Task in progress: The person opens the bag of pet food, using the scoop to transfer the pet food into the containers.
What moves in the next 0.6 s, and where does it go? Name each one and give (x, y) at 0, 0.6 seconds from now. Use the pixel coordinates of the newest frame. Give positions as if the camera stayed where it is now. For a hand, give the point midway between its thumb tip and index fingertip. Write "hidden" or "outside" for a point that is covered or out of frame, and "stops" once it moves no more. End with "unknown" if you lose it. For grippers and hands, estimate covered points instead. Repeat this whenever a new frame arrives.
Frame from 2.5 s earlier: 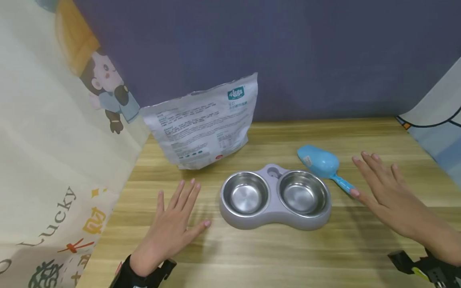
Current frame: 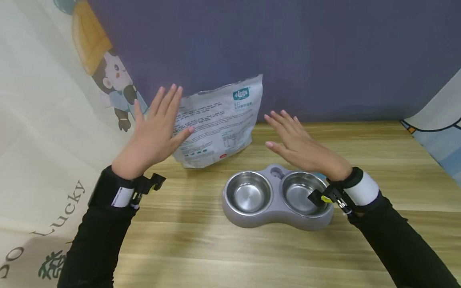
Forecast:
left hand: (187, 107) (204, 86)
right hand: (269, 128) (253, 121)

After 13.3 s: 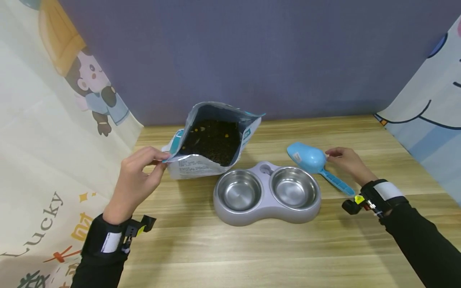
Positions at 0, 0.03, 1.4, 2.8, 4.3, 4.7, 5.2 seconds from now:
blue plastic scoop: (313, 162) (313, 162) (312, 161) (319, 124) (280, 111) (261, 123) (248, 126)
right hand: (331, 155) (331, 156) (330, 179) (338, 147) (322, 131) (306, 137) (291, 134)

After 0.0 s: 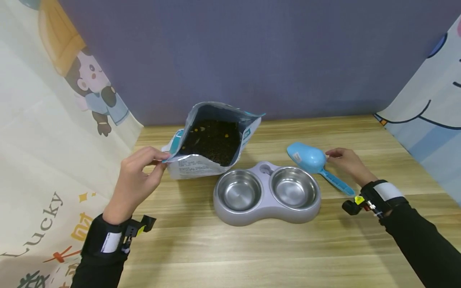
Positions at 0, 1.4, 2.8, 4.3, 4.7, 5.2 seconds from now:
blue plastic scoop: (313, 162) (312, 161) (319, 124) (280, 111) (261, 123) (248, 126)
right hand: (331, 156) (330, 179) (338, 147) (322, 131) (306, 137) (291, 134)

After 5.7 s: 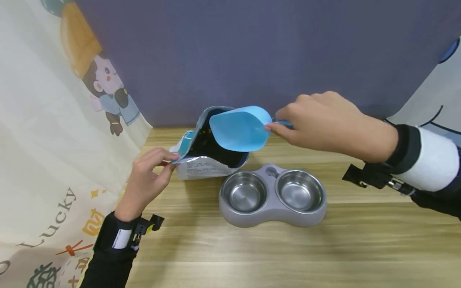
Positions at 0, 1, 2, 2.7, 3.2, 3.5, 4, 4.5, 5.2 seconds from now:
blue plastic scoop: (246, 129) (231, 133) (232, 145) (229, 144) (228, 144) (220, 144) (218, 143) (215, 142) (216, 140)
right hand: (288, 130) (249, 131) (238, 137) (230, 138) (230, 138) (223, 138) (221, 136) (222, 135) (224, 134)

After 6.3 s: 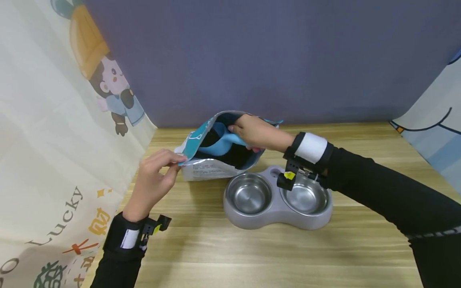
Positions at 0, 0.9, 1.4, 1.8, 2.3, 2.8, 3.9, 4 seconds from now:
blue plastic scoop: (222, 141) (231, 137) (235, 137) (235, 137) (237, 138) (243, 137) (291, 124) (291, 122)
right hand: (233, 133) (256, 134) (264, 134) (266, 133) (270, 134) (275, 131) (337, 120) (338, 120)

